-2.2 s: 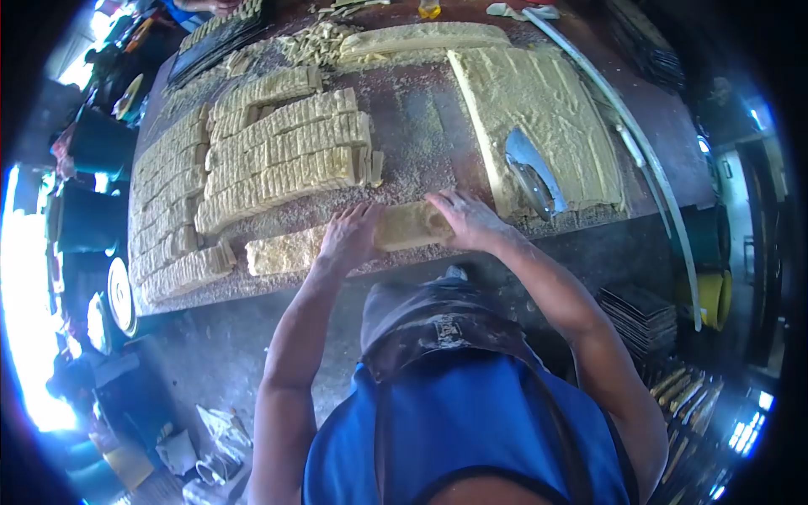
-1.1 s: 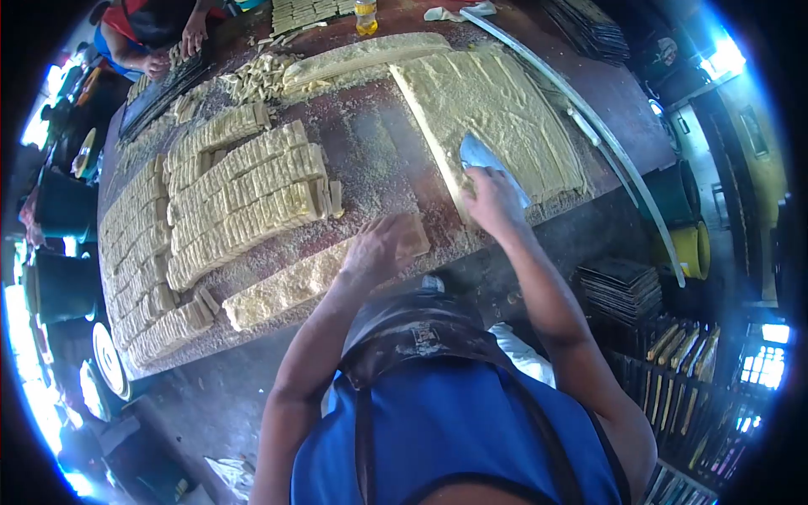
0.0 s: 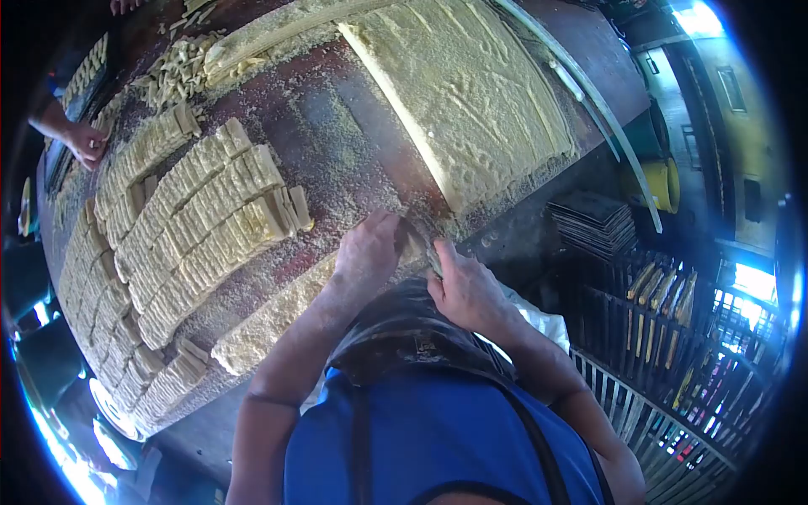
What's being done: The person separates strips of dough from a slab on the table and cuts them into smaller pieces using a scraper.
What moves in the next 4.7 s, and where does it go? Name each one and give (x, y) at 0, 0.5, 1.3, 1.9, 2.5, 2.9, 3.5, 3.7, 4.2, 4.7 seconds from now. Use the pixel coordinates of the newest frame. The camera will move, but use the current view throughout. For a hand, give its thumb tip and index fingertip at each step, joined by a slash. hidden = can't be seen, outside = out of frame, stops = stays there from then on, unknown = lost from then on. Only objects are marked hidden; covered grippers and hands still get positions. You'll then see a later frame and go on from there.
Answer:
metal dough scraper: (423, 241) (466, 177) (471, 210) (412, 247) (400, 239) (383, 244) (372, 251) (379, 246) (365, 253) (358, 261)
long dough strip: (316, 289) (318, 297) (315, 307) (304, 295) (307, 291) (316, 281) (310, 286) stops
left hand: (395, 241)/(395, 229) (411, 219)/(395, 208) (202, 59)/(155, 60) (386, 249)/(381, 231) (379, 246)/(379, 235) (372, 250)/(372, 236) (366, 259)/(364, 248) (359, 257)/(357, 244) (346, 269)/(350, 255) (338, 272)/(341, 257)
right hand: (433, 275)/(439, 251) (473, 202)/(481, 184) (482, 232)/(482, 215) (418, 278)/(431, 249) (409, 260)/(416, 241) (394, 269)/(402, 255) (383, 271)/(389, 255) (388, 272)/(397, 255) (376, 267)/(382, 251) (366, 275)/(375, 258)

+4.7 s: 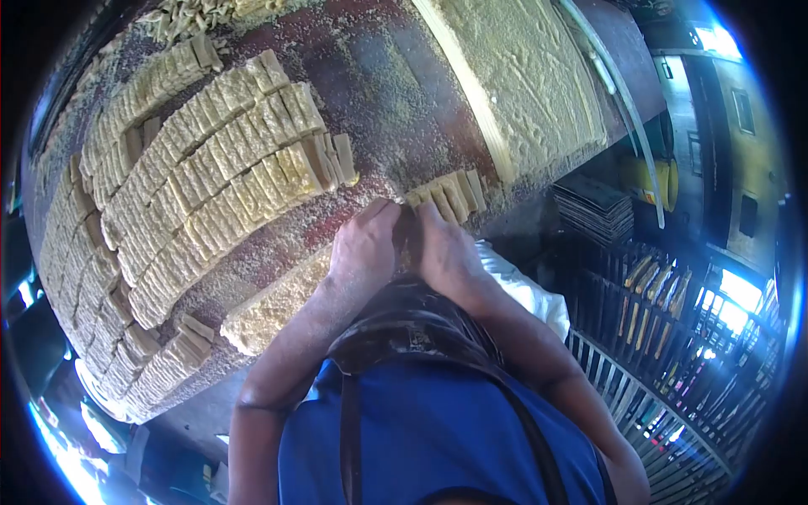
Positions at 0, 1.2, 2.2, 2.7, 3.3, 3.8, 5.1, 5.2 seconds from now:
metal dough scraper: (409, 225) (413, 258) (390, 238) (377, 252) (366, 251) (351, 266) (334, 287) (335, 300)
long dough strip: (348, 252) (349, 265) (336, 266) (337, 265) (330, 269) (327, 272) (317, 279) (317, 277)
left hand: (389, 236)/(395, 218) (378, 243)/(378, 224) (357, 260)/(359, 233) (352, 261)/(350, 241) (340, 269)/(337, 248) (334, 283)/(334, 262) (306, 293)/(303, 273) (306, 290)/(303, 268)
right hand: (420, 240)/(431, 223) (420, 291)/(434, 260) (393, 279)/(408, 257) (382, 273)/(394, 253) (374, 280)/(387, 256) (355, 279)/(370, 260) (340, 324)/(354, 301) (342, 331)/(357, 309)

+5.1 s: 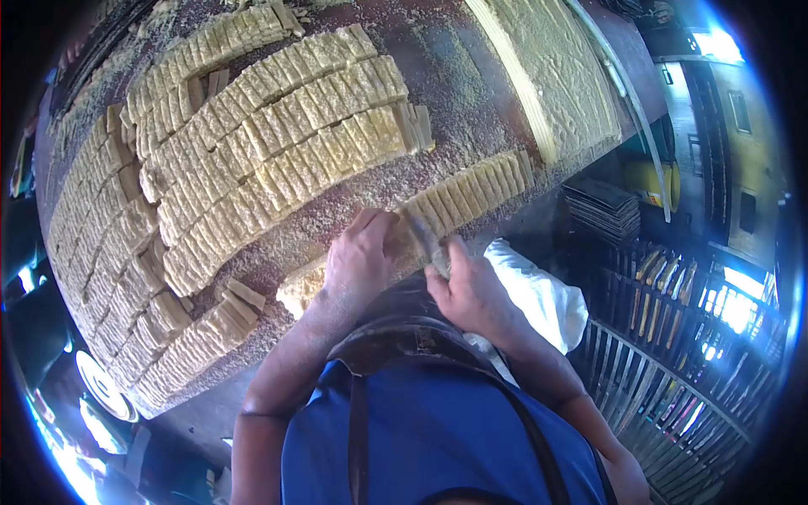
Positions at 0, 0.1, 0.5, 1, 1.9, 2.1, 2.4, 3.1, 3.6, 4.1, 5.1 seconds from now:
metal dough scraper: (424, 236) (423, 250) (415, 229) (397, 226) (382, 242) (391, 274) (391, 283) (379, 287) (367, 285) (354, 273) (328, 275)
long dough strip: (405, 230) (404, 227) (396, 232) (393, 230) (401, 232) (403, 236) (396, 239) (389, 245) (385, 250) (379, 254) (378, 253)
left hand: (390, 246)/(390, 224) (390, 242)/(389, 220) (380, 248)/(380, 227) (368, 256)/(374, 232) (370, 265)/(369, 246) (359, 267)/(353, 242) (359, 268)/(354, 243) (348, 273)/(346, 250) (336, 280)/(335, 258) (326, 287)/(327, 271) (312, 286)/(313, 272)
right hand: (430, 272)/(443, 250) (430, 280)/(443, 259) (420, 264)/(431, 238) (404, 252)/(418, 229) (391, 272)/(398, 250) (397, 311)/(413, 293) (397, 317)/(412, 291) (384, 320)/(402, 304) (371, 319)/(388, 298) (363, 311)/(379, 293) (332, 292)/(346, 277)

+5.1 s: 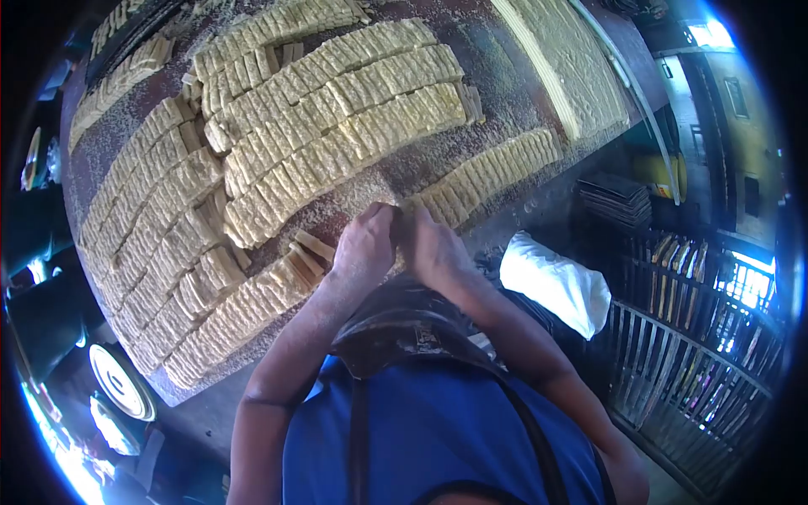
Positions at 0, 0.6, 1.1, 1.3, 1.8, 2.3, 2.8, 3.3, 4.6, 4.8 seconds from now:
metal dough scraper: (404, 221) (395, 228) (398, 241) (393, 227) (377, 239) (376, 219) (388, 271) (380, 245) (362, 230) (421, 255)
left hand: (388, 231)/(390, 218) (380, 238)/(383, 228) (375, 242)/(376, 229) (374, 241)/(376, 229) (363, 248)/(365, 233) (367, 245)/(366, 232) (358, 252)/(356, 234) (351, 251)/(354, 239) (345, 247)/(343, 242) (337, 249)/(338, 237)
right hand: (408, 237)/(420, 223) (400, 251)/(413, 235) (396, 262)/(409, 247) (396, 253)/(411, 235) (375, 264)/(391, 247) (380, 251)/(395, 233) (389, 304)/(403, 287) (380, 280)/(399, 264) (365, 249)/(380, 234) (419, 282)/(433, 276)

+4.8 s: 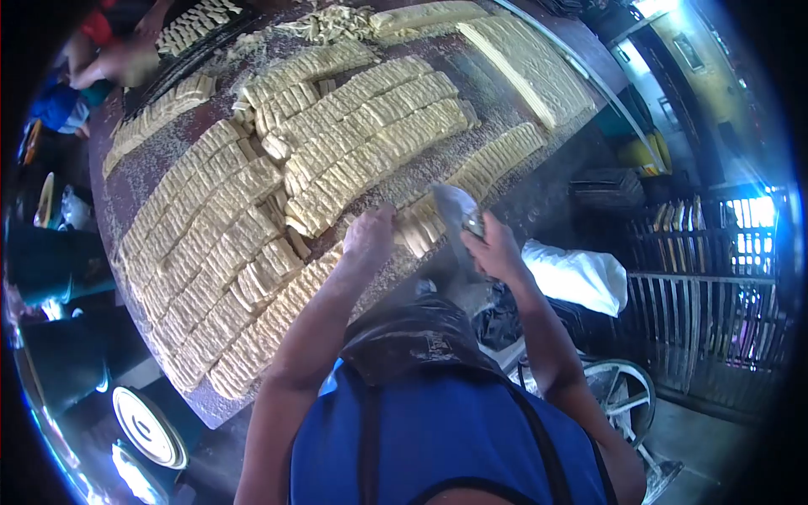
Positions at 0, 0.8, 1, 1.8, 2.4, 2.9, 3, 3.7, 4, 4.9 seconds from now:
metal dough scraper: (458, 218) (543, 200) (547, 186) (544, 84) (553, 89) stops
long dough strip: (472, 181) (472, 181) (472, 181) (472, 181) (469, 176) (465, 175) (466, 174) (469, 173) (469, 168) (445, 58)
left hand: (389, 227)/(388, 219) (387, 175)/(371, 169) (395, 94)/(383, 97) (396, 170)/(375, 162) (448, 224)/(418, 209) (441, 227)/(406, 191) (442, 223)/(411, 189) (500, 175)/(481, 136) (506, 167)/(486, 130) (476, 74)/(445, 52)
right hand: (462, 235)/(472, 231) (550, 211)/(554, 212) (555, 194)/(558, 194) (556, 97)/(552, 83) (519, 163)/(529, 120) (515, 164)/(515, 116) (517, 166)/(515, 116) (526, 157)/(517, 113) (525, 143)/(512, 107) (468, 46)/(437, 30)

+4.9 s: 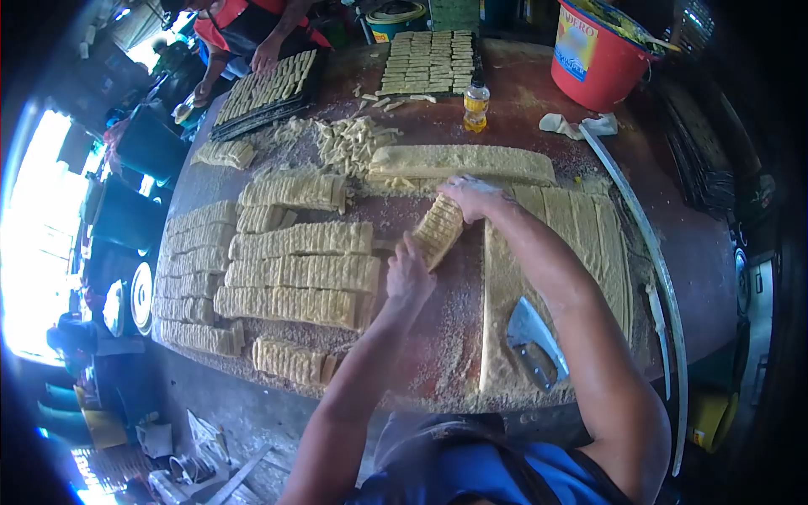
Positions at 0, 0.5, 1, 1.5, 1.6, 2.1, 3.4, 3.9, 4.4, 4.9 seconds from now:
metal dough scraper: (537, 343) (537, 343) (537, 343) (537, 343) (537, 343) (537, 343) (537, 343) (537, 343) (570, 335) (576, 334)
long dough strip: (437, 231) (412, 200) (384, 208) stops
short section of sliced dough: (294, 362) (294, 362) (294, 362) (278, 365) (281, 366) (336, 368) (412, 250) (392, 262) (415, 266) (415, 266)
left hand: (428, 275)/(403, 233) (382, 215)/(382, 176) (306, 244)/(310, 209) (262, 375)/(250, 332) (268, 378)/(255, 334) (325, 385)/(312, 348) (372, 308)/(372, 279) (315, 359)/(316, 340) (455, 342)/(460, 309) (504, 201)/(497, 204)
right hand: (468, 228)/(439, 191) (441, 218)/(447, 175) (424, 238)/(433, 200) (336, 387)/(351, 352) (309, 397)/(320, 356) (375, 377)/(376, 344) (468, 309)/(459, 284) (406, 283)/(420, 271) (544, 351)/(555, 331) (509, 396)/(502, 392)

